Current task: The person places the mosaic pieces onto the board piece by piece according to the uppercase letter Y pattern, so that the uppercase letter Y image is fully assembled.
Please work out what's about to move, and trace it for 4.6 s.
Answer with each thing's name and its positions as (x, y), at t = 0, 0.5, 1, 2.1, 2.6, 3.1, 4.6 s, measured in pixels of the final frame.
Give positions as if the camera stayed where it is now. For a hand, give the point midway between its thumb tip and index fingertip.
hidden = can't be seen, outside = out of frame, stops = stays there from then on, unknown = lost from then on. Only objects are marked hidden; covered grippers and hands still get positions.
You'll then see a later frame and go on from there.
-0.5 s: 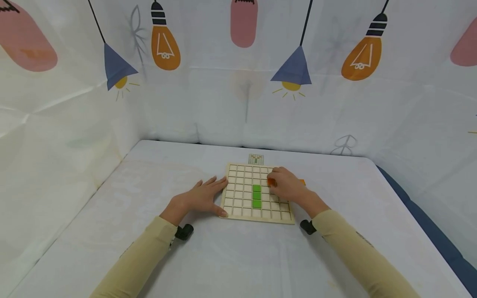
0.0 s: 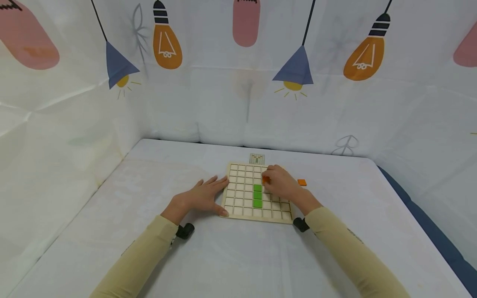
orange square mosaic tile: (266, 180) (263, 178) (259, 174) (250, 170) (246, 170) (241, 170) (240, 172)
right hand: (265, 182) (262, 181) (258, 178) (248, 174) (245, 172) (240, 173) (240, 175)

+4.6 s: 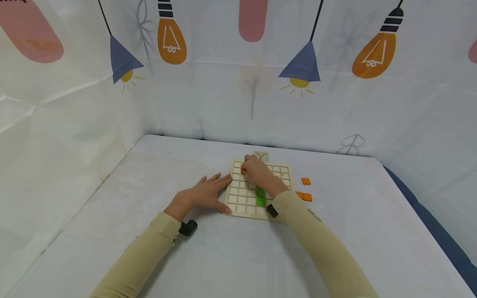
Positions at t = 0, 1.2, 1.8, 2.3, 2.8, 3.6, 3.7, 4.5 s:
right hand: (243, 173) (247, 174) (259, 176) (268, 179) (274, 181) (287, 181) (288, 181) (300, 183)

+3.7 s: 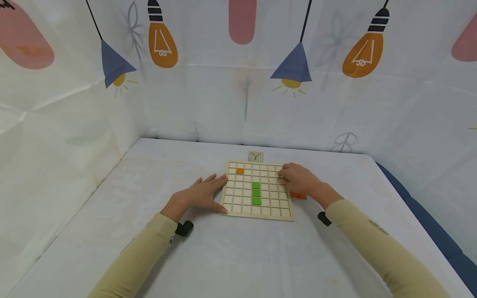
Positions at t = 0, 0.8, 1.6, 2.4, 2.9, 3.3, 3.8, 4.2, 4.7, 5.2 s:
orange square mosaic tile: (300, 180) (300, 180) (300, 180) (301, 182) (301, 180) (297, 179) (292, 179) (285, 178) (276, 176) (267, 176)
right hand: (282, 180) (293, 182) (303, 182) (303, 186) (302, 187) (297, 185) (291, 183) (285, 182) (275, 181) (265, 180)

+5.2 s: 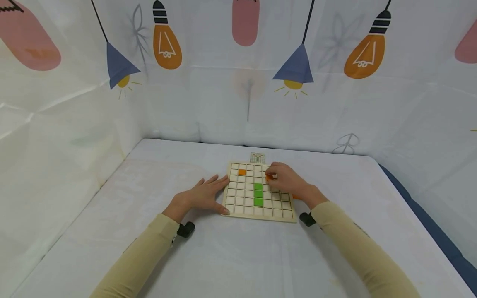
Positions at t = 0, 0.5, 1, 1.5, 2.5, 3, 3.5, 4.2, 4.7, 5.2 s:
orange square mosaic tile: (269, 176) (261, 175) (254, 174) (251, 176) stops
right hand: (268, 181) (260, 180) (251, 179) (249, 180) (247, 180) (248, 180) (250, 181) (261, 181) (268, 180) (277, 183)

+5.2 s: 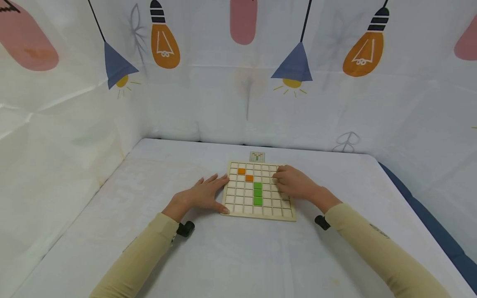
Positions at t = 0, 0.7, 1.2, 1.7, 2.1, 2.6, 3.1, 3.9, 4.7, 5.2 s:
orange square mosaic tile: hidden hidden hidden (296, 191) (296, 191) (296, 190) (296, 189) (294, 186) (286, 182) (282, 181)
right hand: (276, 182) (286, 186) (289, 188) (292, 191) (295, 192) (296, 193) (296, 193) (294, 190) (285, 186) (280, 185)

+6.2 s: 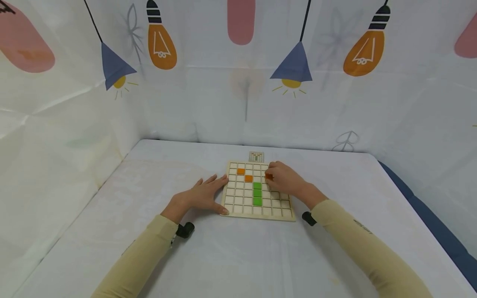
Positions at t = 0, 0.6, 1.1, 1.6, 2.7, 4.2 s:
right hand: (268, 183) (264, 182) (264, 182) (265, 182) (270, 184) (290, 187)

